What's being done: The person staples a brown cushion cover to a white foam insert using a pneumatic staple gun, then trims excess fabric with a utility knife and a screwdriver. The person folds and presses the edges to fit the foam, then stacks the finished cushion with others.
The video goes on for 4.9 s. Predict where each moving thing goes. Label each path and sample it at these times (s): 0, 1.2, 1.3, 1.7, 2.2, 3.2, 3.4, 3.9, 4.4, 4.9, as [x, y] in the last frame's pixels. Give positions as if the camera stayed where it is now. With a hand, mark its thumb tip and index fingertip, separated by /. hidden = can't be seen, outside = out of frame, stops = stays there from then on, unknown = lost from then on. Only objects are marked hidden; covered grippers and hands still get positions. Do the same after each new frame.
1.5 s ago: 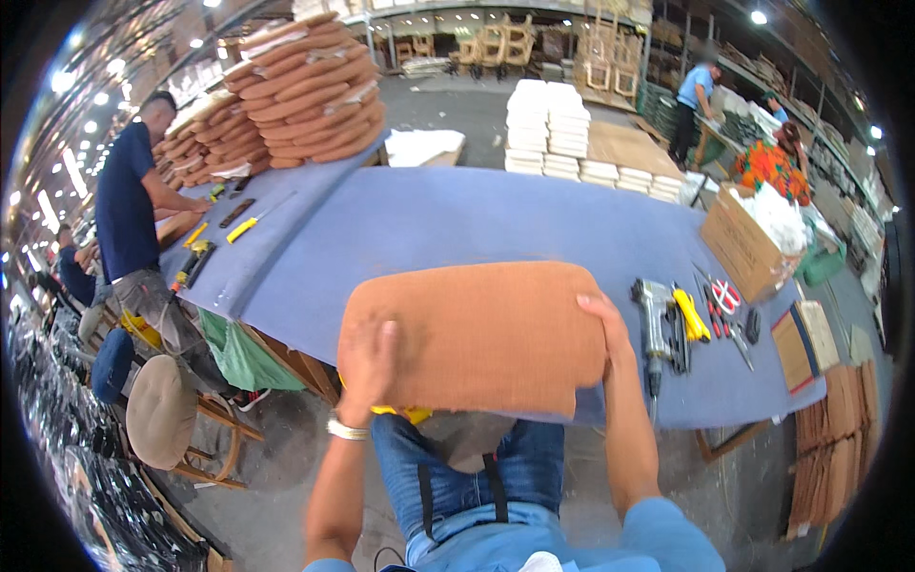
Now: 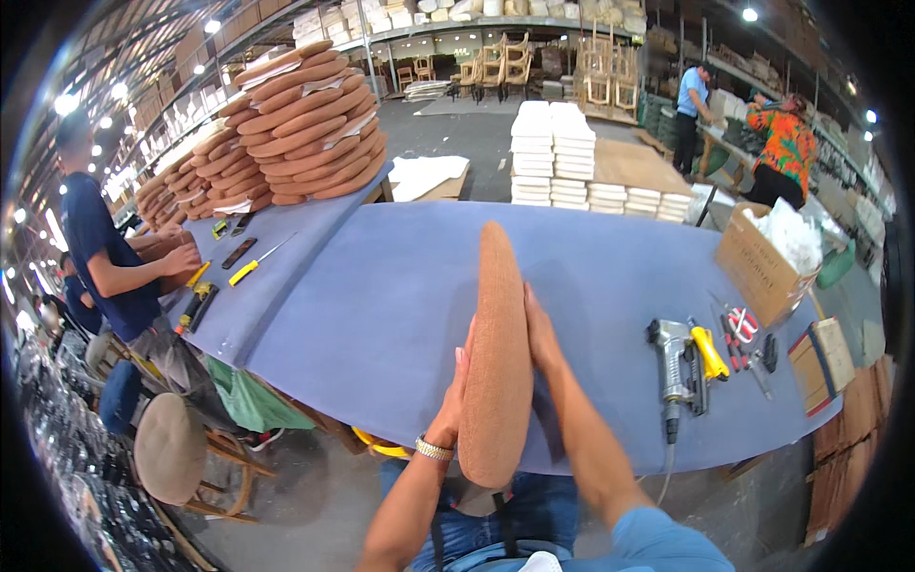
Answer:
brown upholstered cushion: [496, 357] [621, 404] [618, 409] [555, 399] [526, 487] hidden hidden hidden hidden hidden
left hand: [465, 345]/[484, 326] [594, 388]/[589, 348] [594, 390]/[589, 351] [549, 360]/[550, 322] [494, 415]/[519, 460] unknown
right hand: [531, 289]/[523, 280] [621, 378]/[599, 377] [627, 407]/[606, 406] [580, 443]/[558, 443] outside/[494, 569] unknown

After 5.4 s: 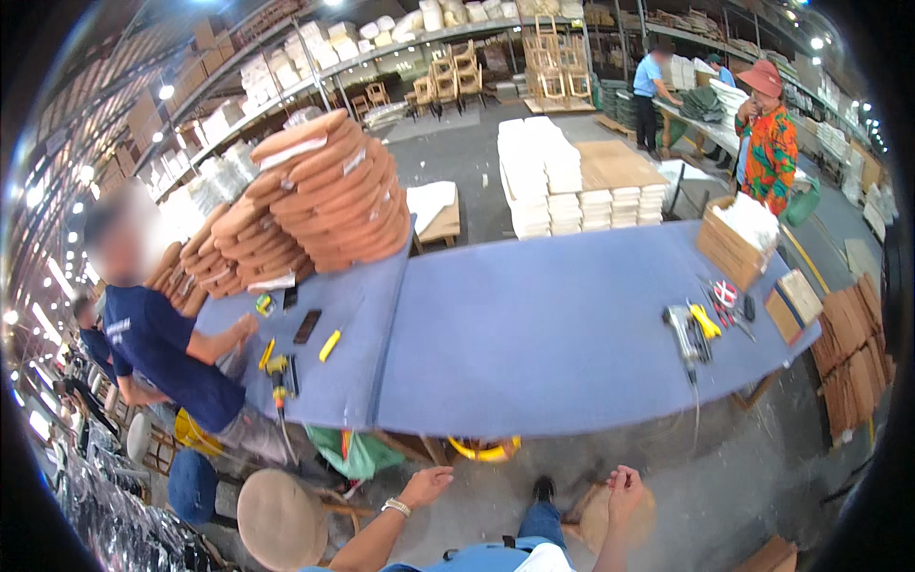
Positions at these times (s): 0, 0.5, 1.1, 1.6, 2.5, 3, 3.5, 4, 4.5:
brown cushion with open cover and white lining: [300, 136] [300, 136] [302, 138] [271, 103] [510, 310] [502, 317] [528, 313] [568, 335] [582, 274]
left hand: [449, 475]/[448, 467] [344, 200]/[340, 188] [310, 141]/[310, 123] [266, 78]/[256, 73] [503, 278]/[498, 273] [501, 290]/[487, 272] [507, 335]/[504, 336] [439, 355]/[468, 346] [550, 233]/[563, 230]
right hand: [619, 467]/[617, 465] [485, 336]/[497, 320] [489, 350]/[505, 335] [488, 342]/[501, 327] [514, 249]/[504, 254] [501, 263]/[488, 267] [546, 237]/[531, 245] [642, 283]/[627, 284] [582, 234]/[553, 239]

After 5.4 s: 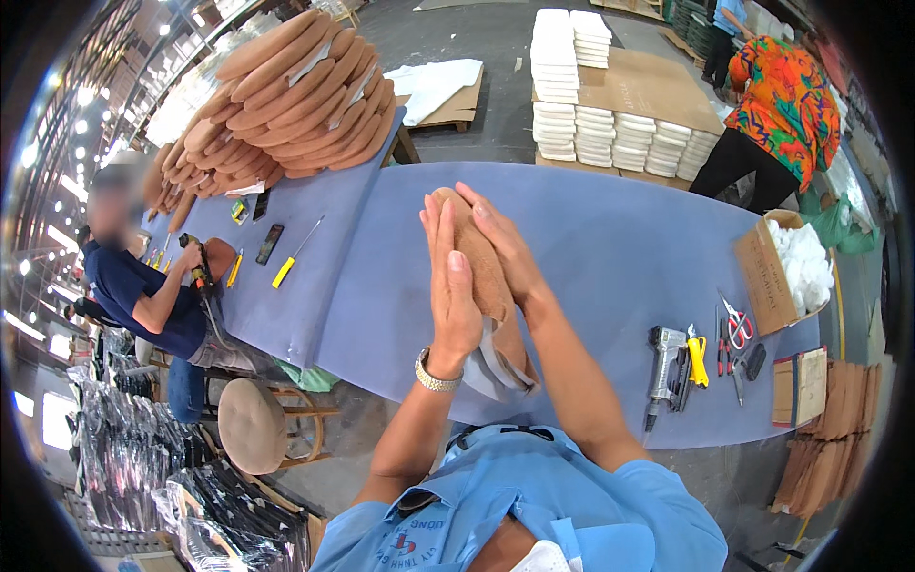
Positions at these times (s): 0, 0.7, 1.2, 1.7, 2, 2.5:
brown cushion with open cover and white lining: [483, 293] [514, 314] [509, 312] [438, 328] [395, 317] [491, 306]
left hand: [460, 255]/[452, 204] [477, 223]/[483, 239] [490, 218]/[480, 243] [411, 239]/[428, 255] [342, 223]/[381, 228] [502, 151]/[522, 189]
right hand: [480, 207]/[459, 192] [570, 296]/[553, 251] [523, 298]/[530, 280] [432, 338]/[454, 286] [409, 323]/[419, 293] [528, 222]/[518, 224]

